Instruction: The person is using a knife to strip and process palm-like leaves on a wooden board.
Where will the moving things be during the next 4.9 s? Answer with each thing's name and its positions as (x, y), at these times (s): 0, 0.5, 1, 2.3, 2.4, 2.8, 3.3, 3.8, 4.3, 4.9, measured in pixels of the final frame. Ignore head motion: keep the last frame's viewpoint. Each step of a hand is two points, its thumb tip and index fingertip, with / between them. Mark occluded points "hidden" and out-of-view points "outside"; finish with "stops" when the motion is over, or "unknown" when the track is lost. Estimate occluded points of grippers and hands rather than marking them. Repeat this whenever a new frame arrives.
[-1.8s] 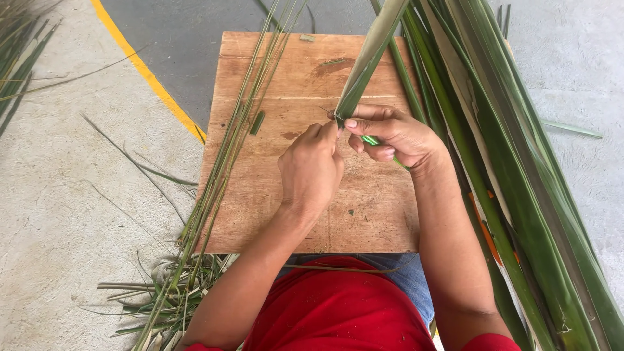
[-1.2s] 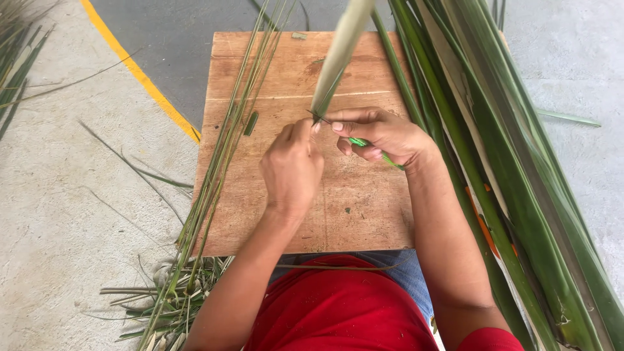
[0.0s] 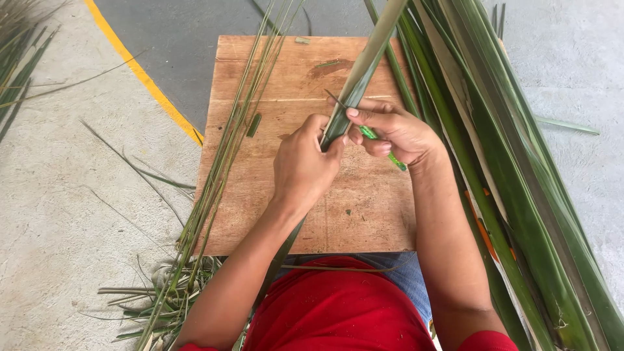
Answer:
green-handled knife: (367, 132) (369, 133) (355, 132) hidden hidden (368, 105) (373, 115) (357, 176) (358, 186) (359, 187)
long green palm leaf with pale underside: (338, 122) (344, 106) (340, 101) (348, 121) (348, 123) (337, 119) (341, 131) (333, 128) (334, 141) (334, 140)
left hand: (343, 140)/(332, 134) (329, 137)/(332, 128) (323, 135)/(329, 129) (322, 193)/(318, 191) (321, 193)/(316, 185) (338, 149)/(346, 141) (317, 185)/(323, 185) (306, 182)/(319, 186) (317, 194)/(330, 194) (314, 203)/(328, 202)
right hand: (352, 113)/(334, 105) (350, 116)/(338, 114) (341, 114)/(322, 111) (419, 1)/(411, 20) outside/(413, 18) (363, 75)/(357, 81) (359, 88)/(362, 101) (340, 174)/(340, 143) (335, 189)/(322, 169) (342, 191)/(332, 169)

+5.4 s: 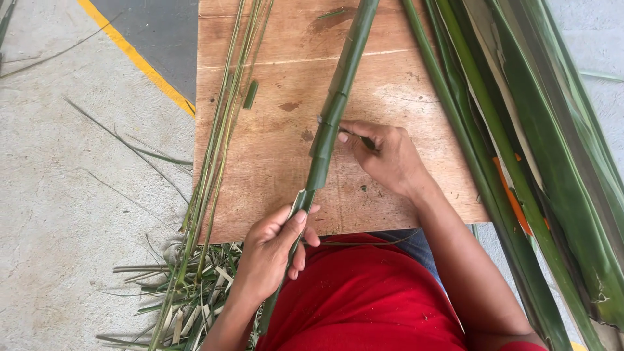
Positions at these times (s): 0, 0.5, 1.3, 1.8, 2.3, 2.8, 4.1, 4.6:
green-handled knife: (367, 142) (369, 123) (349, 158) (371, 128) (374, 144) (377, 139) (385, 130) (388, 121)
long green palm leaf with pale underside: (327, 132) (324, 140) (309, 154) (319, 156) (319, 159) (323, 162) (322, 154) (327, 156)
left hand: (299, 214)/(316, 209) (288, 247)/(303, 244) (301, 205)/(308, 194) (294, 241)/(299, 232) (303, 244)/(297, 229) (309, 227)/(311, 222) (337, 163)/(331, 146) (325, 196)/(328, 196)
right hand: (346, 142)/(336, 124) (344, 124)/(335, 108) (326, 158)/(319, 138) (354, 123)/(347, 113) (347, 142)/(342, 118) (348, 135)/(344, 110) (358, 125)/(356, 101) (360, 113)/(359, 91)

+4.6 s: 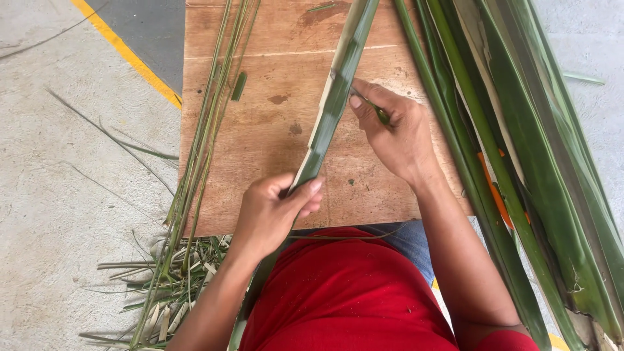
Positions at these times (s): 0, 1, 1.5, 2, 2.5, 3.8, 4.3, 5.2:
green-handled knife: (378, 112) (382, 78) (381, 68) (380, 84) (382, 92) (400, 63) (402, 35) (436, 5)
long green palm leaf with pale underside: (318, 146) (323, 148) (305, 146) (312, 144) (319, 141) (341, 145) (327, 155) (282, 184)
left hand: (315, 187)/(319, 187) (281, 268)/(286, 271) (288, 242)/(276, 249) (268, 265)/(251, 274) (288, 197)/(262, 150) (319, 204)/(332, 218) (291, 237)/(304, 252) (275, 245)/(278, 238)
right hand: (351, 103)/(350, 81) (363, 68)/(361, 51) (372, 53)/(367, 30) (375, 68)/(356, 30) (374, 75)/(357, 56) (388, 51)/(373, 27) (392, 26)/(377, 7) outside

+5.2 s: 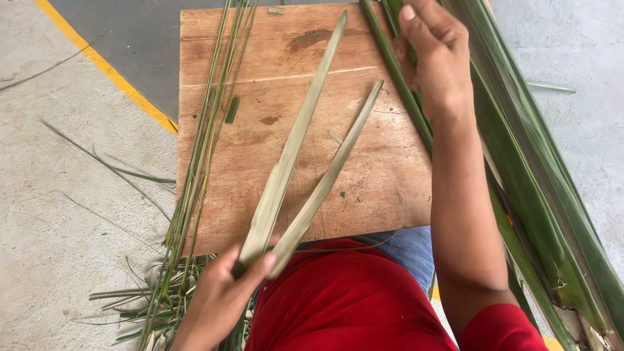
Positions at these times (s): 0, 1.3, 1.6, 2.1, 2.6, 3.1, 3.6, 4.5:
green-handled knife: (405, 34) (374, 127) (462, 24) (354, 104) (417, 59) (361, 188) (340, 209) (340, 208)
long green palm leaf with pale underside: (273, 200) (315, 159) (332, 165) (298, 154) (307, 165) (302, 170) (330, 164) (341, 154)
left hand: (268, 260)/(271, 253) (306, 100)/(265, 34) (303, 244)/(308, 230) (304, 165)/(313, 157) (288, 216)/(296, 209) (297, 199)/(298, 207) (311, 205)/(313, 204) (295, 214)/(294, 194)
right hand: (408, 7)/(392, 15) (342, 115)/(333, 120) outside (326, 97)/(329, 108) outside/(418, 9) (343, 177)/(329, 159) (324, 208)/(323, 184) (324, 206)/(324, 192)

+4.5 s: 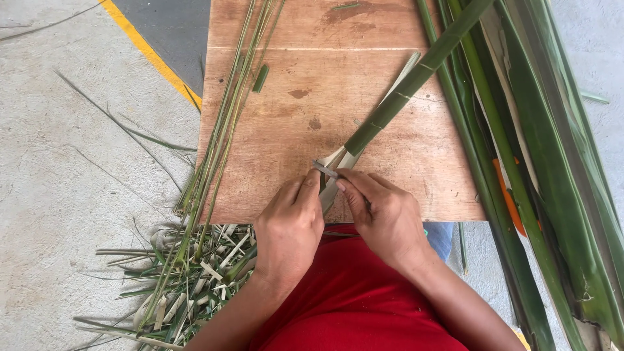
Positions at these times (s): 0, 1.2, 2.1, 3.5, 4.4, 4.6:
green-handled knife: (359, 191) (358, 194) (376, 170) (368, 169) (366, 179) (367, 180)
long green palm leaf with pale underside: (366, 135) (355, 139) (352, 143) (375, 124) (373, 132) (370, 131)
left hand: (312, 193)/(314, 172) (316, 194)/(312, 175) (301, 217)/(298, 202) (332, 177)/(339, 164) (322, 194)/(331, 180) (322, 195)/(331, 183)
right hand: (343, 187)/(344, 173) (338, 188)/(334, 177) (356, 156)/(357, 148) (351, 166)/(340, 164) (354, 182)/(340, 170) (349, 182)/(337, 173)

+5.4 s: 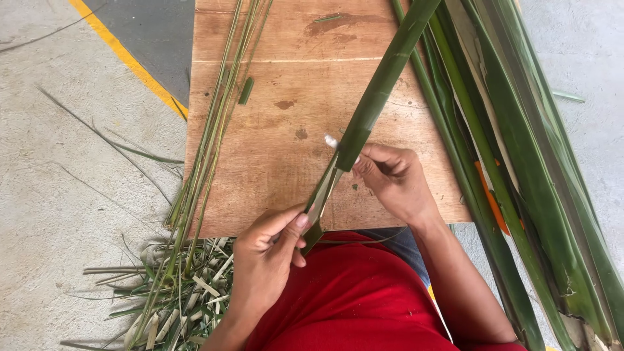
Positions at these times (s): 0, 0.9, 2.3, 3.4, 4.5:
green-handled knife: (369, 163) (377, 138) (373, 170) (395, 116) (385, 151)
long green palm leaf with pale underside: (356, 137) (366, 123) (362, 133) (362, 138) (374, 138)
left hand: (304, 221)/(312, 205) (279, 243)/(286, 229) (332, 184)/(347, 183) (277, 257)/(288, 260) (341, 164)/(358, 155)
right hand: (354, 163)/(343, 155) (373, 126)/(360, 118) (354, 172)/(344, 161) (384, 106)/(372, 97) (371, 146)/(360, 130)

